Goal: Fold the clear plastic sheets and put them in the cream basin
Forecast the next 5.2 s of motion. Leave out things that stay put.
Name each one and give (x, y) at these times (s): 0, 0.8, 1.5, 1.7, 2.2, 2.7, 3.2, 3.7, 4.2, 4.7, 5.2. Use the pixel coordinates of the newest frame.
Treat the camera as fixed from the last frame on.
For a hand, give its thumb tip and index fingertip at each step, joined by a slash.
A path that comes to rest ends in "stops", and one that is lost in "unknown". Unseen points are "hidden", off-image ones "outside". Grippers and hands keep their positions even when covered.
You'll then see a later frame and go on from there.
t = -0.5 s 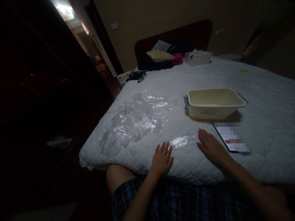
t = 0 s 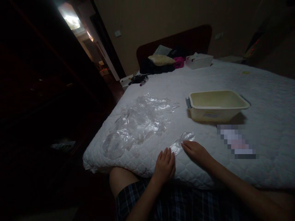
clear plastic sheet: (180, 144) (185, 147) (185, 146) (184, 142) (183, 136) (183, 137) (184, 137) (183, 137) (183, 137) (183, 138) (189, 146)
left hand: (174, 164)/(174, 154) (181, 151)/(184, 148) (180, 147)/(182, 144) (180, 146)/(181, 145) (179, 140)/(180, 138) (179, 140)/(177, 134) (180, 141)/(180, 137) (179, 140)/(180, 137) (180, 145)/(184, 140) (181, 144)/(182, 138) (185, 140)/(183, 141)
right hand: (186, 148)/(181, 145) (192, 148)/(186, 144) (192, 148)/(188, 144) (191, 146)/(188, 144) (189, 140)/(188, 139) (187, 137)/(191, 139) (189, 136)/(192, 134) (189, 145)/(184, 141) (188, 144)/(184, 140) (189, 144)/(186, 141) (191, 135)/(191, 130)

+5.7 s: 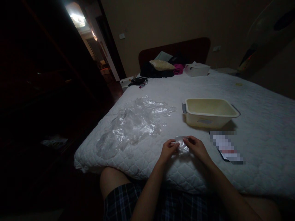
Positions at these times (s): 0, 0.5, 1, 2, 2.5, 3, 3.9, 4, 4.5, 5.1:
clear plastic sheet: (182, 145) (184, 144) (202, 108) (192, 116) hidden hidden hidden hidden hidden hidden
clear plastic sheet: hidden hidden hidden hidden hidden hidden (159, 127) (160, 127) (174, 133) (176, 139)
left hand: (180, 143)/(176, 142) (182, 144)/(179, 142) (174, 133)/(175, 134) (173, 135)/(174, 137) (173, 135)/(174, 138) (173, 134)/(174, 137) (161, 143)/(163, 139) (161, 143)/(163, 139) (162, 143)/(164, 140) (175, 142)/(174, 141)
right hand: (183, 139)/(183, 140) (184, 139)/(185, 140) (202, 104)/(204, 105) (192, 113)/(194, 113) unknown

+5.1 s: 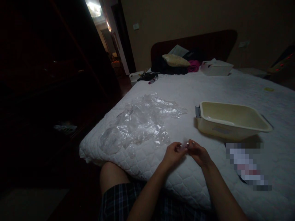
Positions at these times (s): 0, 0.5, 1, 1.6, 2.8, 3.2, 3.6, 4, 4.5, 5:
clear plastic sheet: (184, 147) (184, 151) (181, 145) (180, 143) (195, 153) (188, 154) (184, 158) (188, 159) (196, 170) (196, 173)
left hand: (183, 149)/(181, 148) (175, 144)/(175, 142) (168, 140)/(169, 143) (173, 143)/(173, 143) (162, 143)/(175, 147) (181, 164)/(181, 160) (169, 154)/(169, 154) (168, 154)/(169, 156) (166, 146)/(175, 149) (181, 144)/(180, 148)
right hand: (190, 145)/(191, 147) (194, 142)/(194, 140) (205, 141)/(201, 136) (185, 146)/(187, 140) (227, 134)/(222, 146) (204, 138)/(204, 147) (205, 135)/(201, 137) (191, 141)/(190, 142) (202, 141)/(199, 142) (210, 141)/(207, 142)

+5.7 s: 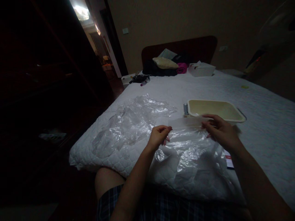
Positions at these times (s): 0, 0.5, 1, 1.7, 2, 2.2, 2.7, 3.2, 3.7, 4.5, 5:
clear plastic sheet: (189, 153) (184, 157) (184, 155) (185, 157) (186, 156) (185, 156) (182, 153) (182, 155) stops
left hand: (171, 126)/(172, 131) (170, 136)/(169, 141) (169, 138)/(166, 137) (173, 144)/(172, 135) (170, 139)/(172, 137) (170, 139)/(173, 136) (161, 149)/(164, 145) (157, 158)/(161, 154) (163, 153)/(166, 150) (168, 151)/(167, 146) (172, 155)/(171, 156)
right hand: (202, 122)/(202, 117) (188, 134)/(189, 130) (190, 132)/(188, 134) (186, 138)/(183, 132) (193, 132)/(189, 131) (191, 132)/(189, 130) (170, 155)/(165, 152) (167, 162)/(163, 161) (170, 156)/(169, 156) (174, 147)/(173, 142) (175, 147)/(173, 148)

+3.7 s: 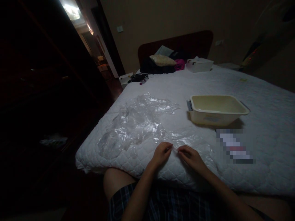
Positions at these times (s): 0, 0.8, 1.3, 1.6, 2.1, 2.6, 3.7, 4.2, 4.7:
clear plastic sheet: (190, 151) (189, 153) (188, 152) (187, 150) (188, 149) (188, 146) stops
left hand: (171, 149)/(173, 146) (175, 147)/(174, 142) (179, 151)/(178, 152) (178, 150)/(178, 151) (177, 152)/(181, 149) (179, 155)/(182, 151) (178, 153)/(181, 150) (181, 155)/(183, 152) (181, 154)/(183, 152)
right hand: (179, 152)/(177, 152) (181, 143)/(180, 138) (182, 142)/(179, 144) (185, 141)/(183, 142) (190, 142)/(186, 140) (193, 169)/(182, 161) (192, 150)/(189, 149) (192, 143)/(190, 138) (192, 144)/(191, 145)

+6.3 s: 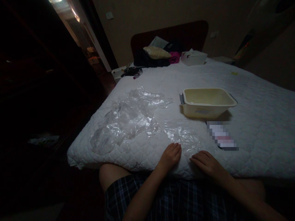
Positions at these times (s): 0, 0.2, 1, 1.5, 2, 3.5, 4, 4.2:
clear plastic sheet: (184, 138) (183, 137) (179, 135) (178, 135) (177, 133) (182, 133) stops
left hand: (180, 153)/(182, 150) (179, 152)/(182, 150) (180, 154)/(182, 151) (180, 154)/(182, 149) (179, 153)/(181, 148) (186, 152)/(188, 148) stops
right hand: (197, 162)/(189, 161) (197, 159)/(189, 157) (182, 135)/(179, 132) (182, 132)/(180, 130) (177, 132)/(175, 134) (203, 152)/(193, 149) (202, 152)/(194, 149) (196, 146)/(193, 145)

